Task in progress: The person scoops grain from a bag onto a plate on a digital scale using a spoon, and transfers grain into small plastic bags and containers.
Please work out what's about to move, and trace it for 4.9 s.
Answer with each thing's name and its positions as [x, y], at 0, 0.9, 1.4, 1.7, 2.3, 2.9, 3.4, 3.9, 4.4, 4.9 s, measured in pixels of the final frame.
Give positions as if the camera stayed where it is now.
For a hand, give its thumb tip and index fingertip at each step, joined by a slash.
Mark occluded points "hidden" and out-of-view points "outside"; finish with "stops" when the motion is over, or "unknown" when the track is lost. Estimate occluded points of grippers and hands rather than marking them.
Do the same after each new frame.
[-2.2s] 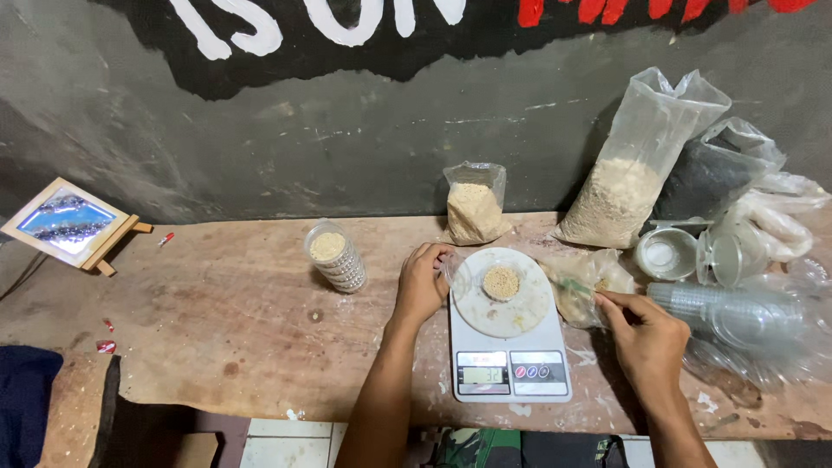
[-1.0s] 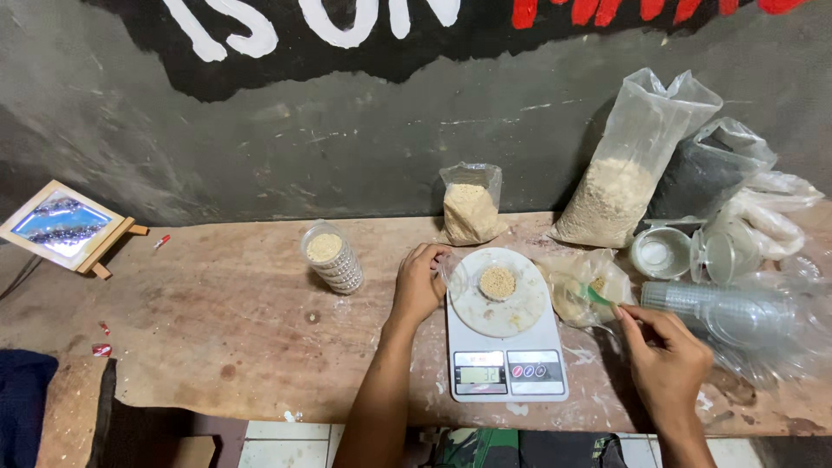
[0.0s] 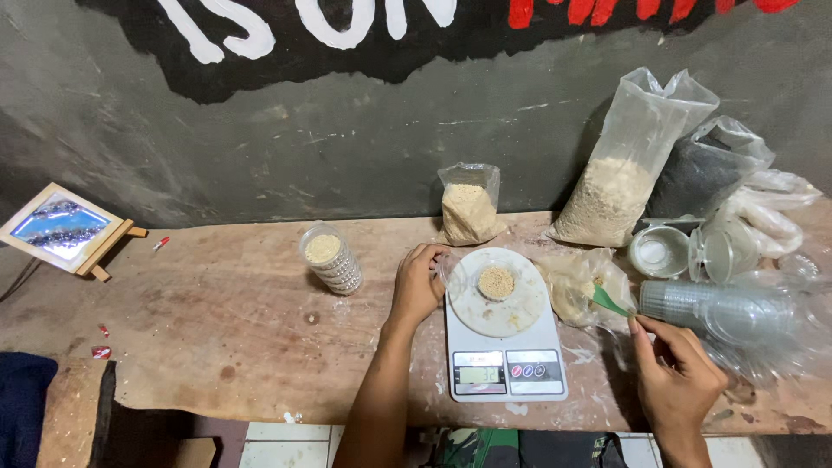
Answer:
green plastic spoon: [610, 303] [618, 306] [608, 301] [562, 286] [520, 284] [515, 284] [514, 277] [507, 288] [512, 275] [521, 274]
right hand: [638, 322]/[640, 321] [648, 325]/[652, 324] [639, 319]/[645, 316] [593, 305]/[597, 302] [551, 301]/[550, 293] [543, 305]/[538, 292] [540, 303]/[538, 292] [540, 315]/[536, 304] [538, 301]/[536, 289] [553, 294]/[552, 283]

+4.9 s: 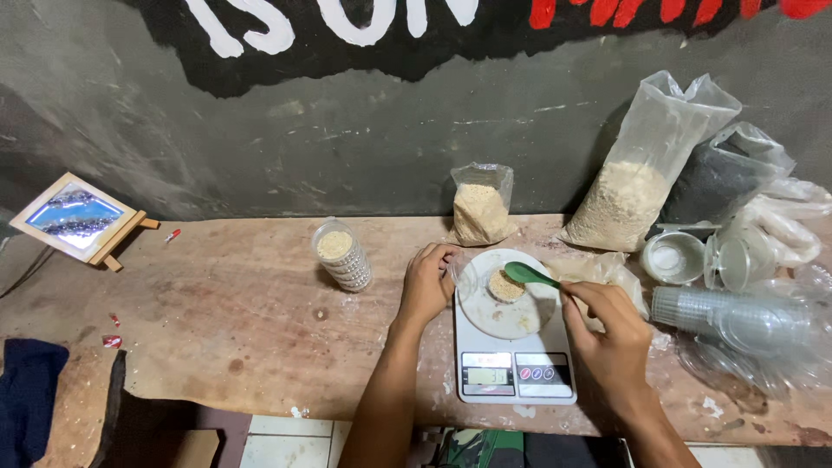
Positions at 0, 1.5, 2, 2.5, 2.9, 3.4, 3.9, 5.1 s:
green plastic spoon: [533, 276] [608, 299] [598, 294] [602, 293] [589, 294] [594, 296] [584, 301] [612, 303]
right hand: [565, 297]/[565, 285] [620, 332]/[623, 313] [620, 323]/[614, 306] [613, 313]/[613, 303] [612, 315]/[609, 306] [607, 317]/[609, 306] [605, 317]/[604, 311] [640, 324]/[640, 320]

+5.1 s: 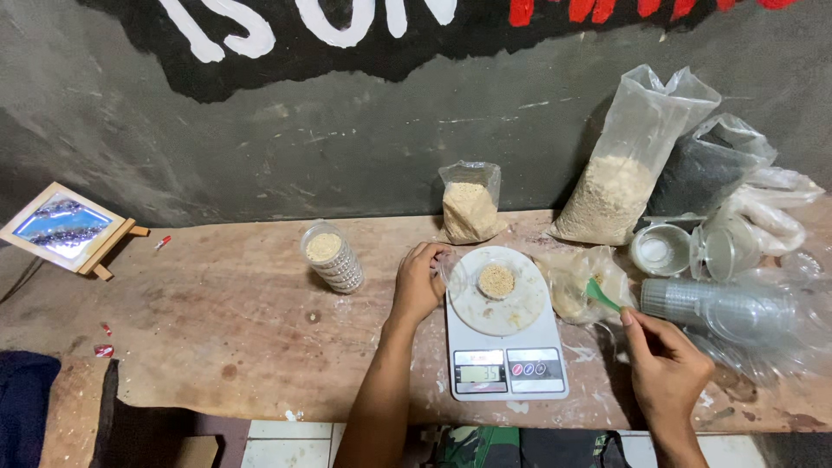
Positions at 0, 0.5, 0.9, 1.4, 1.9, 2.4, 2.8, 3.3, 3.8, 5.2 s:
green plastic spoon: [602, 296] [607, 299] [612, 301] [617, 305] [616, 305] [616, 305] [617, 306] [621, 305] [597, 288] [516, 279]
right hand: [629, 317]/[630, 313] [637, 319]/[640, 317] [644, 321]/[647, 319] [654, 326]/[658, 325] [650, 327]/[653, 326] [651, 327]/[655, 325] [654, 329]/[657, 327] [659, 327]/[664, 326] [636, 310]/[639, 308] [543, 313]/[541, 297]

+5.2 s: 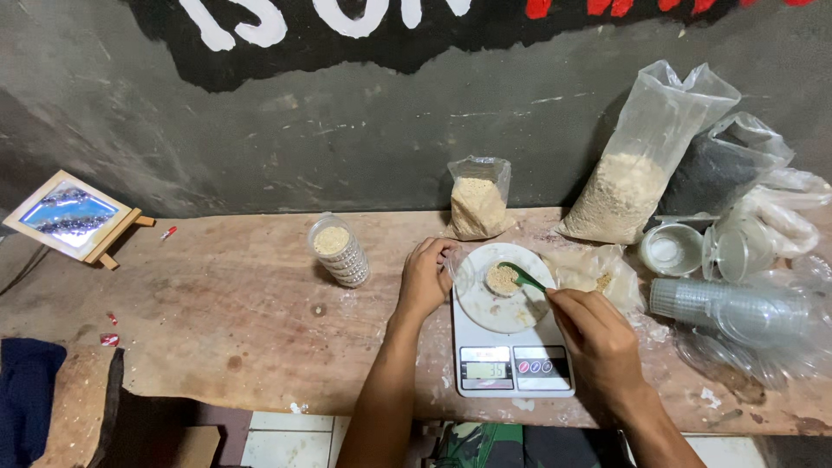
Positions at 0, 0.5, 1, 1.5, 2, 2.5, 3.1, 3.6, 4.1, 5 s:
green plastic spoon: [525, 276] [526, 269] [535, 264] [516, 283] [553, 280] [638, 285] [610, 292] [593, 300] [584, 301] [605, 296]
right hand: [552, 311]/[550, 294] [566, 308]/[550, 289] [570, 306]/[561, 287] [554, 321]/[543, 301] [593, 312]/[598, 301] [676, 306]/[678, 314] [626, 319]/[630, 303] [616, 330]/[612, 315] [612, 314]/[613, 310] [628, 316]/[626, 311]

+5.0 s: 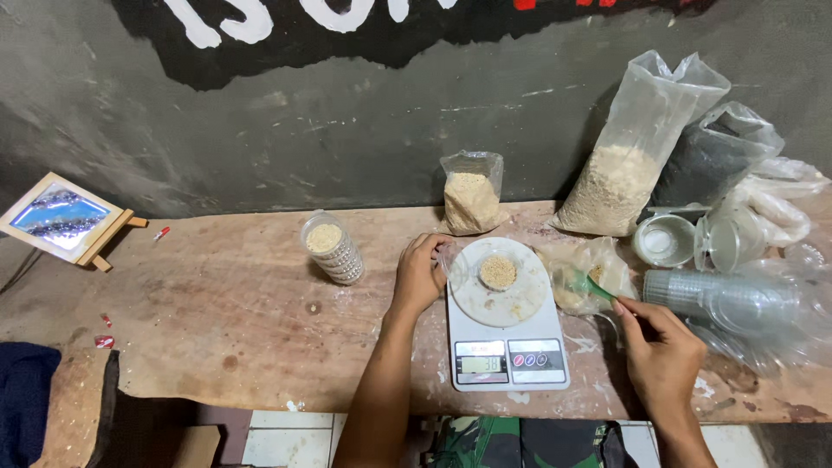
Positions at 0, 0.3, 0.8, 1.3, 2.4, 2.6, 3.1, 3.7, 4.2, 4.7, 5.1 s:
green plastic spoon: [598, 287] [601, 288] [615, 286] [635, 290] [521, 276] [520, 272] [527, 261] [549, 251] [584, 260] [619, 283] [608, 289]
right hand: [620, 307]/[619, 302] [626, 307]/[624, 301] [645, 310]/[649, 305] [681, 309]/[688, 305] [551, 298]/[550, 287] [555, 301]/[548, 289] [556, 297]/[552, 279] [582, 281]/[578, 273] [620, 285]/[621, 282] [644, 303]/[647, 302] [625, 312]/[630, 302]

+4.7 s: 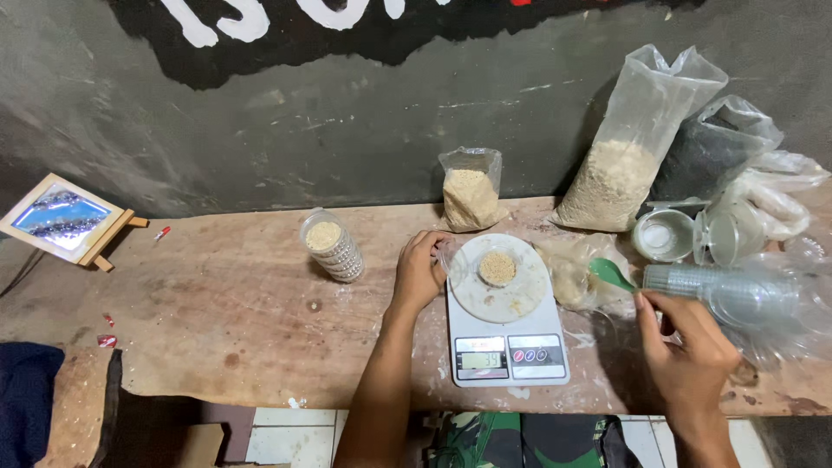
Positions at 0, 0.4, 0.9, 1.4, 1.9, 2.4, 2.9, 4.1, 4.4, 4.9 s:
green plastic spoon: [616, 277] [606, 283] [574, 272] [585, 279] [611, 280] [636, 274] [536, 266] [523, 259] stops
right hand: [641, 296]/[643, 295] [623, 305]/[627, 295] [591, 289]/[590, 276] [613, 288]/[616, 282] [652, 296]/[652, 290] [687, 290]/[691, 287] [567, 287]/[572, 274] [552, 293]/[546, 278] [553, 290]/[556, 274] [554, 288]/[556, 275]

